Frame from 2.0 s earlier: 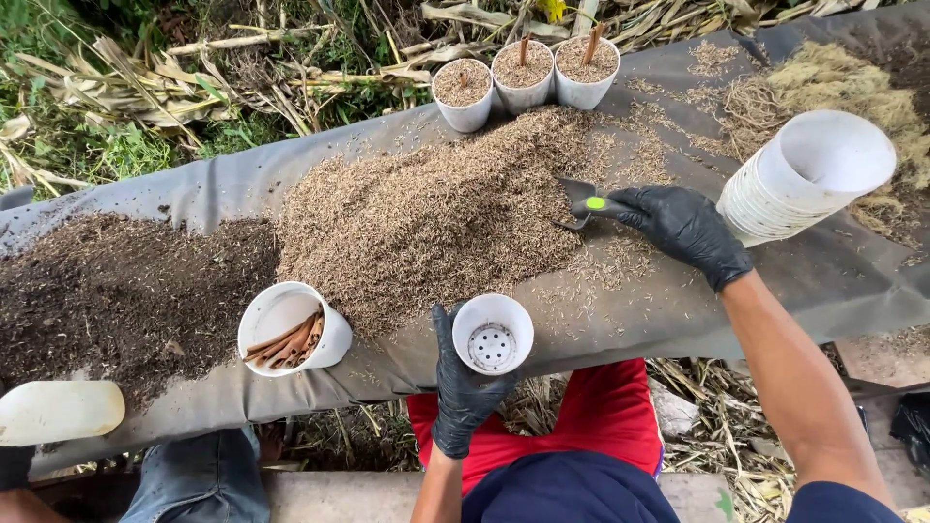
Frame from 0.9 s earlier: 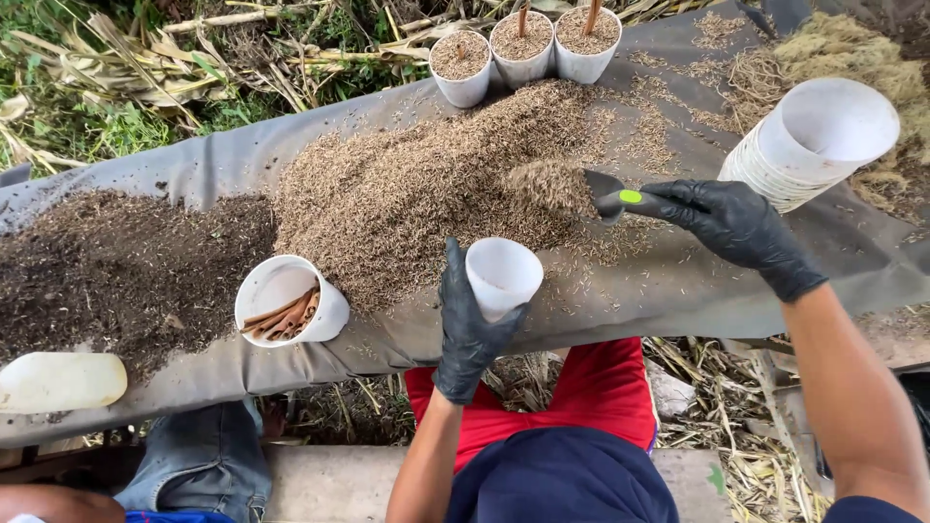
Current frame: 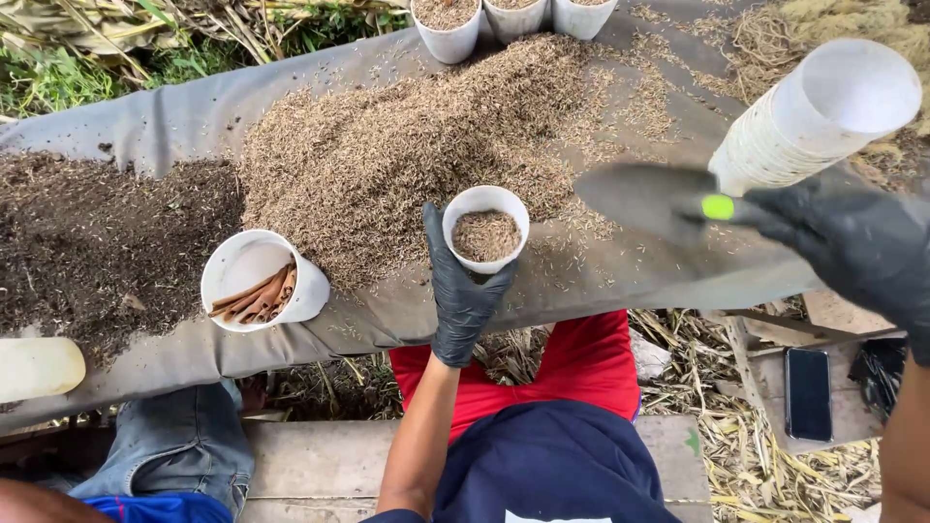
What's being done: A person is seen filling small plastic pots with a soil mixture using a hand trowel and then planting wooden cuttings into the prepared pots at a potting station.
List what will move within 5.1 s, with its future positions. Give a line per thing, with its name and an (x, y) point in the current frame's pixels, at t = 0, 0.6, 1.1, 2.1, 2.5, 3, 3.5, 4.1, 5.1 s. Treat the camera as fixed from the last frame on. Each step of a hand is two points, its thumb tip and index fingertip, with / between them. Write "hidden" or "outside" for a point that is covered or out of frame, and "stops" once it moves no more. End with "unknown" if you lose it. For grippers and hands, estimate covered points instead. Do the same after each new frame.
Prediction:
white plastic pot: (485, 231) (477, 241) (482, 245) (480, 229) (480, 212) (472, 236) (496, 240) (508, 230) (500, 231)
gray and green hand trowel: (712, 206) (575, 183) (623, 193) (673, 147) (597, 254) (580, 188) (636, 166) (619, 175) (632, 176)
left hand: (514, 260)/(428, 209) (504, 266)/(412, 218) (510, 270)/(427, 225) (509, 253)/(425, 216) (512, 240)/(421, 197) (492, 268)/(403, 212) (522, 266)/(439, 212) (537, 254)/(447, 202) (529, 259)/(446, 205)
right hand: (759, 228)/(747, 185) (597, 200)/(599, 180) (657, 208)/(646, 179) (747, 141)/(722, 123) (637, 258)/(616, 240) (610, 197)/(609, 177) (680, 174)/(667, 146) (683, 167)/(671, 146) (666, 193)/(666, 166)

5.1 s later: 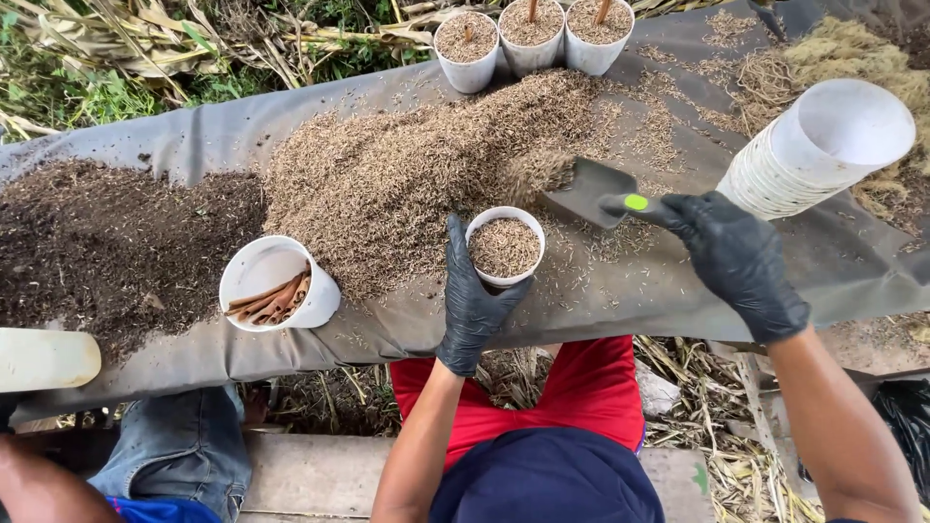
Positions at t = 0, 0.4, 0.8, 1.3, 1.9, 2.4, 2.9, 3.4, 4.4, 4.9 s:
white plastic pot: (504, 248) (514, 247) (498, 247) (495, 249) (505, 246) (526, 252) (501, 236) (504, 240) (506, 239) (500, 244)
gray and green hand trowel: (632, 202) (635, 219) (689, 219) (612, 202) (651, 210) (671, 204) (600, 208) (641, 211) (631, 198) (640, 197)
left hand: (531, 277)/(454, 222) (538, 276)/(463, 219) (526, 276)/(450, 221) (521, 272)/(442, 218) (527, 275)/(457, 218) (545, 282)/(479, 225) (523, 266)/(456, 211) (528, 269)/(456, 207) (527, 269)/(473, 205) (519, 267)/(447, 209)
right hand: (665, 219)/(666, 194) (683, 232)/(705, 207) (735, 227)/(738, 217) (645, 215)/(646, 199) (694, 212)/(710, 215) (701, 218)/(713, 205) (628, 219)/(633, 204) (684, 225)/(685, 194) (650, 215)/(662, 207) (660, 218)/(668, 208)

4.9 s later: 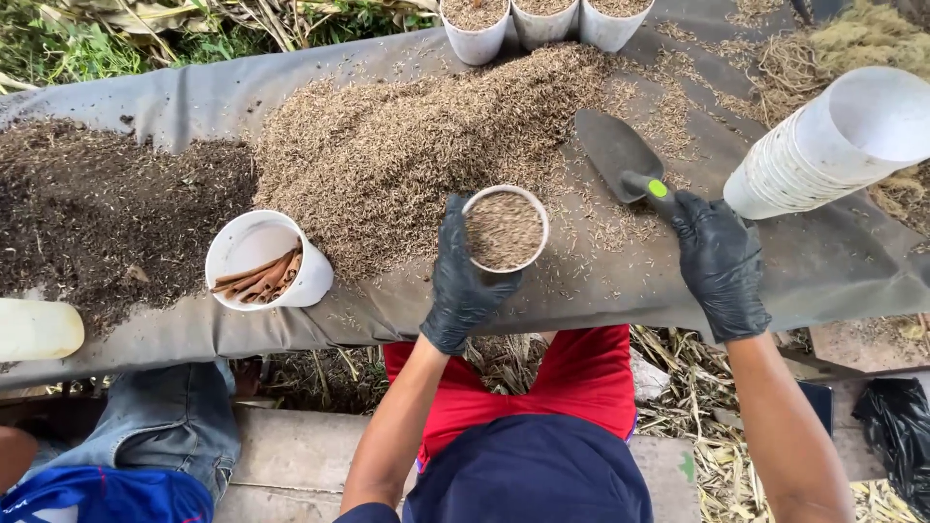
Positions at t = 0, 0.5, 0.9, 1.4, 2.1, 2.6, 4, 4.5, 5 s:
white plastic pot: (504, 230) (507, 226) (508, 233) (523, 237) stops
brown wooden cutting: hidden hidden hidden hidden hidden hidden (570, 222) (563, 223) (549, 219)
left hand: (524, 255)/(451, 191) (528, 257)/(449, 191) (536, 262)/(459, 193) (533, 282)/(487, 205) (305, 280)/(296, 261) (306, 277)/(299, 276) (506, 235)/(504, 194) (538, 278)/(497, 204) (536, 270)/(495, 203)
right hand: (672, 210)/(681, 199) (578, 262)/(579, 197) (584, 262)/(565, 194) (535, 270)/(559, 215) (572, 254)/(587, 222) (574, 259)/(580, 231) (538, 226)/(538, 220) (539, 217)/(542, 216) (528, 216)/(532, 217)

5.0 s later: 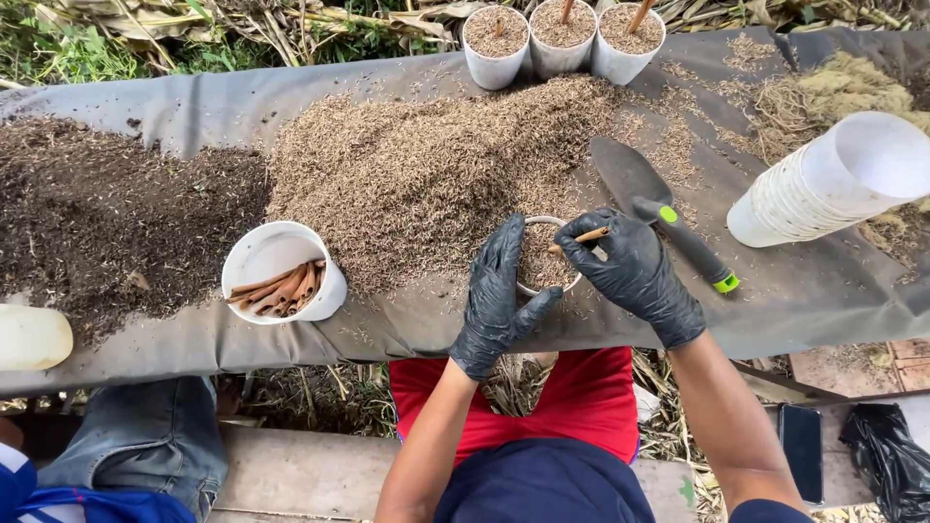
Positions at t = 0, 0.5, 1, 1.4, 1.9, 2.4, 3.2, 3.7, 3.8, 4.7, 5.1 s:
brown wooden cutting: (580, 238) (573, 245) (568, 239) (564, 243) (547, 239) (557, 245) (548, 256) stops
left hand: (561, 287)/(524, 221) (561, 288)/(522, 218) (563, 290)/(521, 218) (565, 290)/(522, 219) (564, 290)/(522, 219) (564, 289)/(523, 218) (564, 291)/(522, 223) (562, 291)/(521, 224) (561, 291)/(521, 224) (560, 294)/(524, 226) (542, 291)/(548, 246)
right hand: (559, 235)/(562, 236) (554, 244)/(560, 244) (551, 240)/(557, 237) (547, 247)/(554, 247) (536, 251)/(549, 244) (547, 256)/(551, 253) (535, 265)/(541, 260) (533, 262)/(541, 259) (538, 260)/(546, 259) (570, 282)/(565, 246) (571, 299)/(561, 256)

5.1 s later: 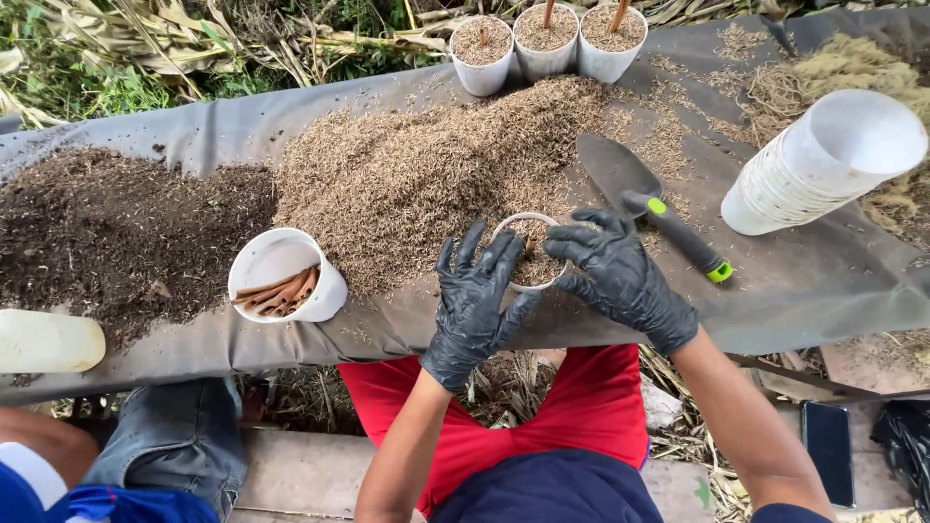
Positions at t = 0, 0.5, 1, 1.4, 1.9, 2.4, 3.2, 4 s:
left hand: (523, 281)/(529, 238) (529, 302)/(524, 250) (531, 308)/(532, 268) (534, 306)/(522, 274) (533, 284)/(522, 235) (536, 268)/(523, 222) (535, 277)/(530, 220) (526, 299)/(529, 257)
right hand: (554, 289)/(546, 248) (549, 284)/(543, 245) (543, 302)/(541, 265) (545, 305)/(539, 269) (546, 292)/(533, 238) (569, 262)/(538, 229) (544, 294)/(541, 237) (533, 305)/(531, 263)

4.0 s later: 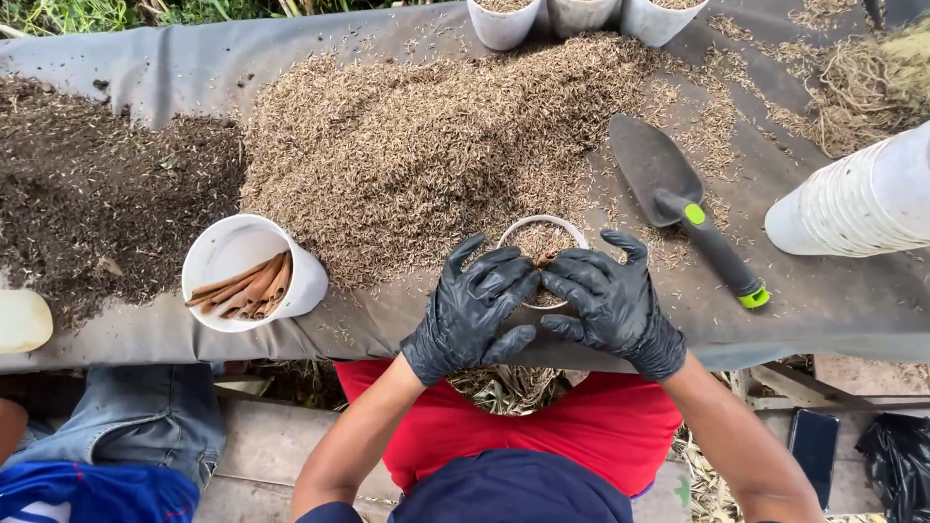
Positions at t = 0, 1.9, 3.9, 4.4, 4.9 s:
left hand: (534, 330)/(542, 279) (540, 319)/(553, 271) (520, 298)/(517, 252) (541, 307)/(540, 254) (531, 313)/(532, 287)
right hand: (540, 326)/(541, 278) (573, 266)/(583, 215) (629, 230)/(586, 235) (620, 243)/(574, 220) (553, 312)/(559, 281)

